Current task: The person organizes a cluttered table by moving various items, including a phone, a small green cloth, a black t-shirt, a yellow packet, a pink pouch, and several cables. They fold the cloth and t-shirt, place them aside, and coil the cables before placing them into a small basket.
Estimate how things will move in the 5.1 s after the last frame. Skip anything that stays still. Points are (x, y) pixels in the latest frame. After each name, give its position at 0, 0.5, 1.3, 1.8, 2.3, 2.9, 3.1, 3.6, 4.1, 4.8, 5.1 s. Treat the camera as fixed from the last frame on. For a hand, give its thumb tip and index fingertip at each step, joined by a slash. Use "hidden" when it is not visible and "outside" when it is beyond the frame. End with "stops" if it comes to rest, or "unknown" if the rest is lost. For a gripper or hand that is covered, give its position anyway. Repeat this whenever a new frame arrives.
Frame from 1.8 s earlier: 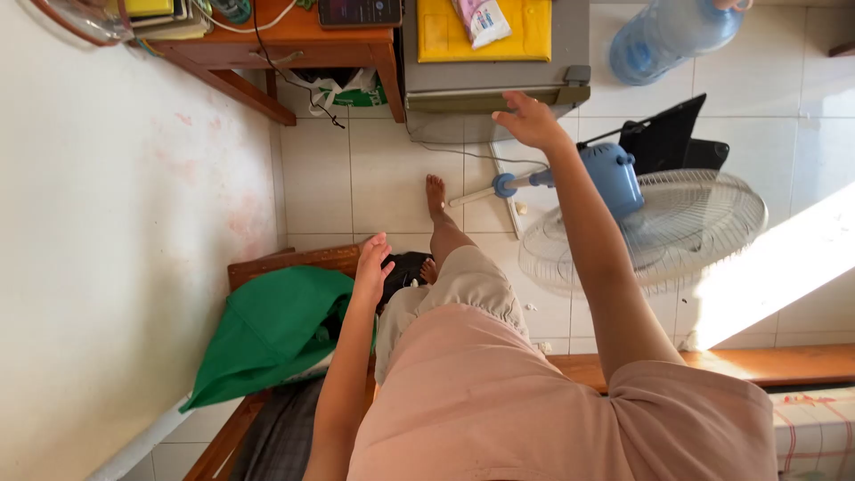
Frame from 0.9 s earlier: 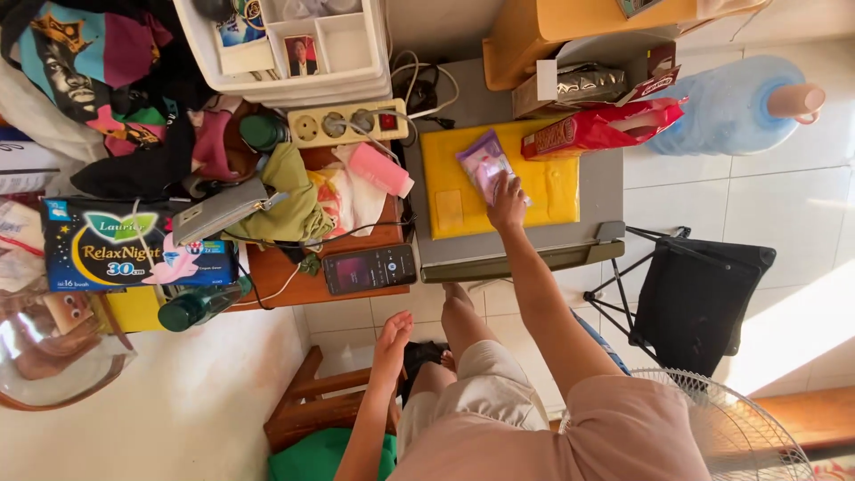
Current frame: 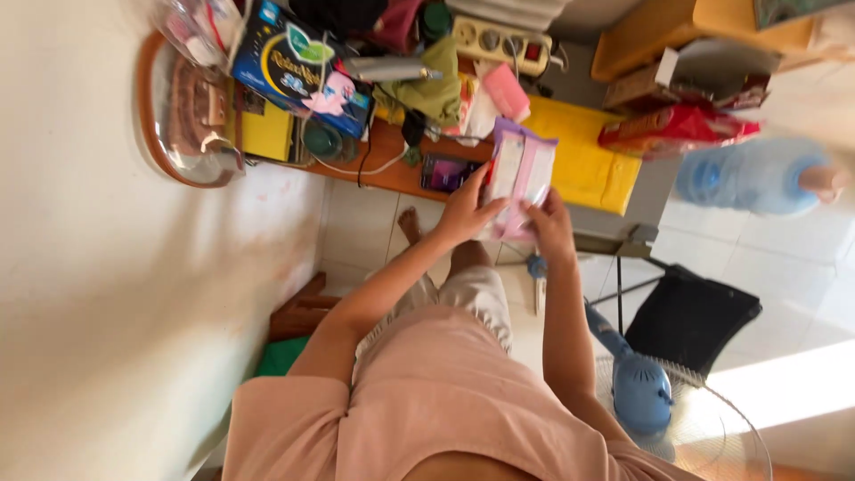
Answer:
purple and white wipes pack: (518, 180) (536, 165) (539, 145) stops
dark blue Laurier pad pack: (302, 72) (255, 69) outside (311, 40) (545, 117) outside outside outside outside outside outside
gray card wallet: (387, 68) (387, 68) (387, 68) (387, 68) (387, 68) (387, 68) (387, 68) (387, 68) (387, 68) (387, 68) (314, 13)
left hand: (507, 201)/(489, 164) (208, 61)/(145, 59) (224, 5)/outside (332, 140)/(333, 143) (432, 158)/(436, 159) (476, 132)/(482, 131) (480, 120)/(485, 118) (479, 124)/(485, 122) (477, 130)/(483, 133) (374, 66)/(354, 31) (308, 37)/(293, 3)
right hand: (520, 201)/(531, 184) (556, 170)/(585, 170) (440, 93)/(452, 82) (408, 68)/(399, 63) (579, 136)/(586, 134) outside/(589, 4) outside outside outside/(551, 35) (417, 65)/(431, 25) (354, 67)/(335, 27)

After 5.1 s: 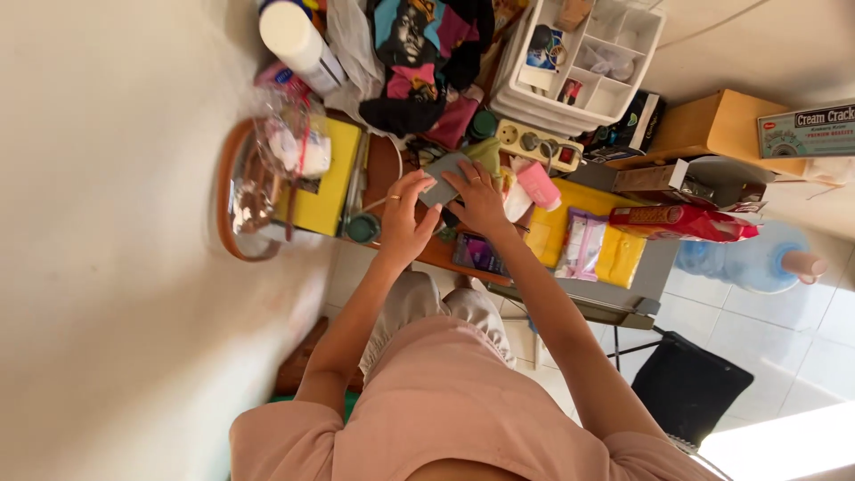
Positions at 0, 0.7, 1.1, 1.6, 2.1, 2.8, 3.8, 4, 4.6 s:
gray card wallet: (444, 179) (401, 145) (397, 156) (402, 158) (435, 236) stops
small olive green cloth: (482, 159) (468, 177) (493, 166) (555, 216) (577, 362) (514, 435) hidden hidden hidden
dark green water bottle: (363, 227) (363, 227) (363, 227) (363, 227) (363, 227) (363, 227) (363, 227) (364, 292) hidden
left hand: (441, 205)/(435, 180) (394, 150)/(385, 131) (394, 142)/(392, 141) (395, 150)/(392, 147) (471, 239)/(481, 212) (567, 370)/(592, 367) (375, 275)/(373, 255) (346, 270)/(344, 251) (342, 263)/(343, 245)
right hand: (453, 203)/(443, 172) (474, 184)/(479, 183) (549, 172)/(541, 171) (620, 238)/(603, 238) (614, 393)/(599, 385) (489, 458)/(504, 456) (407, 302)/(422, 271) (356, 309)/(356, 280) (363, 289)/(369, 269)

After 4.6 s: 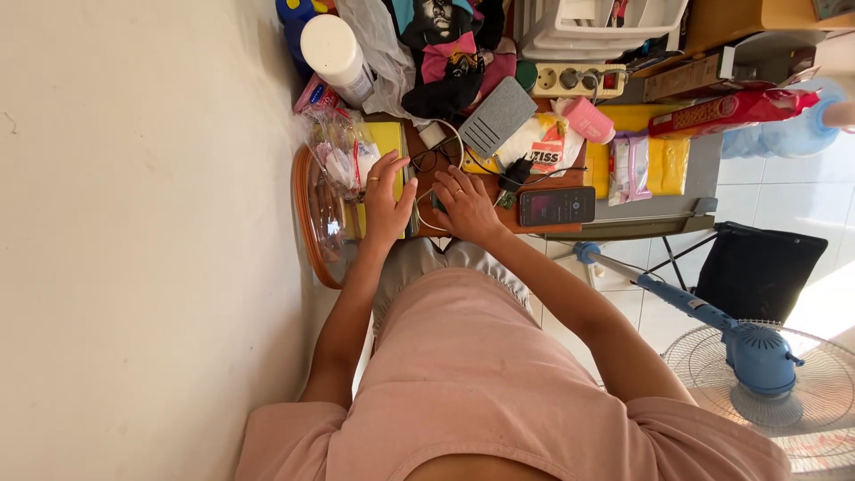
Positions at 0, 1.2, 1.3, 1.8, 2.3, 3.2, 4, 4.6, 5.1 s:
black smartphone: (556, 206) (551, 212) (547, 214) (628, 200) (659, 165) (651, 185) stops
black printed t-shirt: (444, 51) (444, 51) (444, 51) (444, 51) (444, 51) outside outside (636, 9) (696, 48)
left hand: (413, 179)/(408, 159) (440, 156)/(440, 136) (452, 159)/(453, 139) (510, 149)/(514, 130) (547, 135)/(545, 113) outside outside outside (679, 15)/outside
right hand: (433, 209)/(435, 186) (560, 240)/(570, 186) (559, 244)/(567, 191) (604, 226)/(656, 211) (648, 148)/(668, 194) (613, 75)/outside outside outside (823, 65)/outside

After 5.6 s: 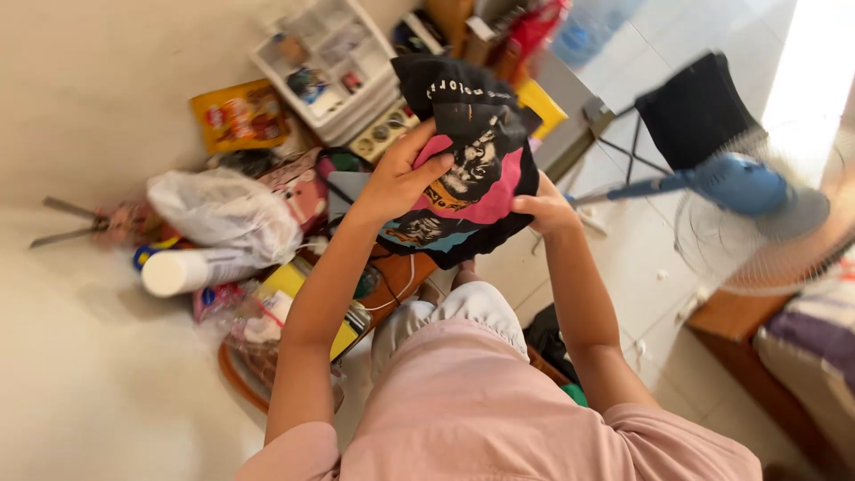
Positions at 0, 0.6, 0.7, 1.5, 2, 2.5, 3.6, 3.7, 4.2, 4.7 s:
black printed t-shirt: (461, 167) (602, 237) (620, 258) (770, 408) hidden hidden hidden hidden hidden hidden
white plastic bag: (227, 211) (227, 211) (227, 211) (227, 211) (227, 211) (227, 211) (374, 215) (399, 200) (568, 167) (490, 183)
yellow Pedigree treat packet: (240, 116) (240, 116) (240, 116) (240, 116) (240, 116) (240, 116) (240, 116) (240, 116) (263, 99) (230, 132)
left hand: (450, 156)/(459, 111) (566, 243)/(586, 190) (573, 259)/(594, 215) (639, 292)/(653, 277) (515, 231)/(518, 210) (322, 250)/(295, 233) (353, 220)/(349, 185) (325, 182)/(324, 155) (254, 107)/(229, 121) (237, 139)/(219, 145)
right hand: (499, 207)/(489, 169) (635, 282)/(653, 269) (647, 302)/(666, 292) (725, 342)/(760, 356) (543, 248)/(572, 217) (391, 225)/(392, 183) (356, 203)/(345, 188) (381, 190)/(376, 176) (538, 173)/(534, 158) (472, 174)/(477, 118)

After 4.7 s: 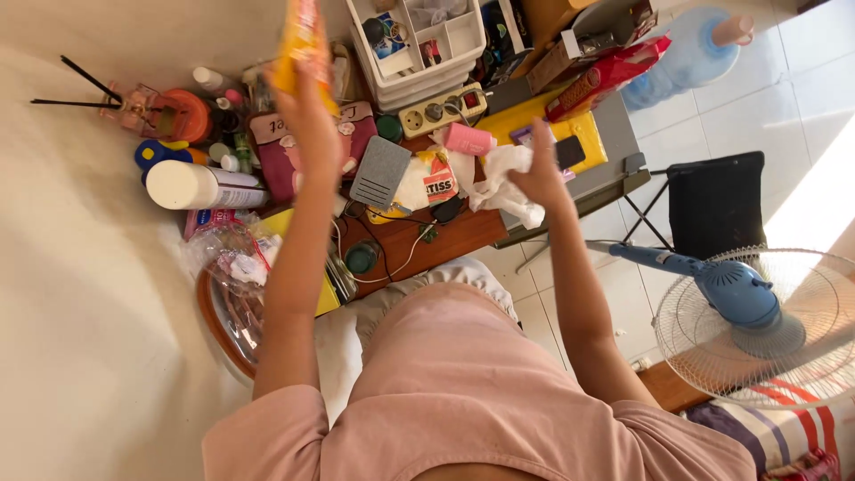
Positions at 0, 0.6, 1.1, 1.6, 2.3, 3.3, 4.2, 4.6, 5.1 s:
gray card wallet: (379, 172) (379, 172) (379, 172) (379, 172) (379, 172) (379, 172) (367, 143) (339, 161) (339, 161)
white plastic bag: (508, 184) (520, 221) (520, 221) (520, 221) (520, 221) hidden hidden hidden hidden
yellow Pedigree treat packet: (303, 56) (504, 180) (531, 135) (558, 30) (536, 23) (536, 48) stops
pink Lovely Pet pouch: (305, 150) (305, 150) (305, 150) (305, 150) (305, 150) (338, 135) (456, 195) (444, 194) (432, 181)
left hand: (298, 64)/(265, 62) (460, 193)/(461, 189) (478, 169)/(476, 132) (439, 145)/(432, 129) (407, 146)/(384, 118) (319, 141)/(323, 135) (386, 155)/(382, 136) (322, 116)/(276, 91) (321, 112)/(291, 89)
right hand: (511, 176)/(535, 120) (513, 173)/(512, 158) (548, 130)/(546, 128) (530, 44)/(532, 46) (544, 38)/(549, 15) (440, 179)/(432, 136) (502, 184)/(496, 155) (485, 164)/(483, 136) (353, 118)/(329, 106)

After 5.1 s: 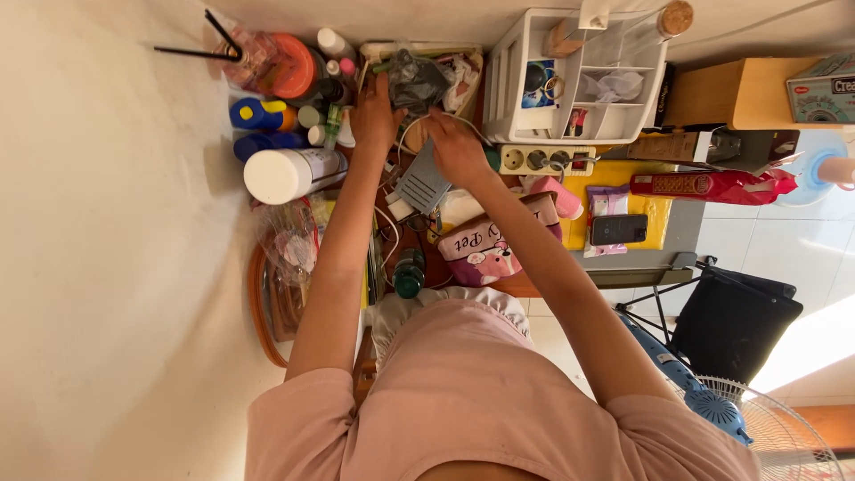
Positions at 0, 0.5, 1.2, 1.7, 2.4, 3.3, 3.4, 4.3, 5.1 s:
round peach compact: (415, 135) (426, 127) (433, 124) (419, 104) (399, 74) stops
crumpled dark gray plastic bag: (417, 80) (417, 80) (417, 80) (417, 80) (415, 107) (421, 95) (417, 101) (415, 113) (415, 113)
white cable: (441, 116) (453, 142) hidden hidden (398, 144) stops
left hand: (403, 110)/(384, 77) (412, 133)/(412, 130) (429, 136)/(420, 114) (427, 124)/(418, 106) (384, 79)/(396, 57) (367, 112)/(353, 84) (369, 121)/(357, 94) (320, 228)/(297, 224) (341, 233)/(347, 228)
right hand: (439, 139)/(422, 119) (432, 151)/(448, 158) (444, 152)/(436, 125) (446, 155)/(435, 119) (413, 136)/(408, 89) (441, 122)/(438, 113) (424, 132)/(431, 123) (356, 149)/(343, 145) (345, 125)/(348, 109)

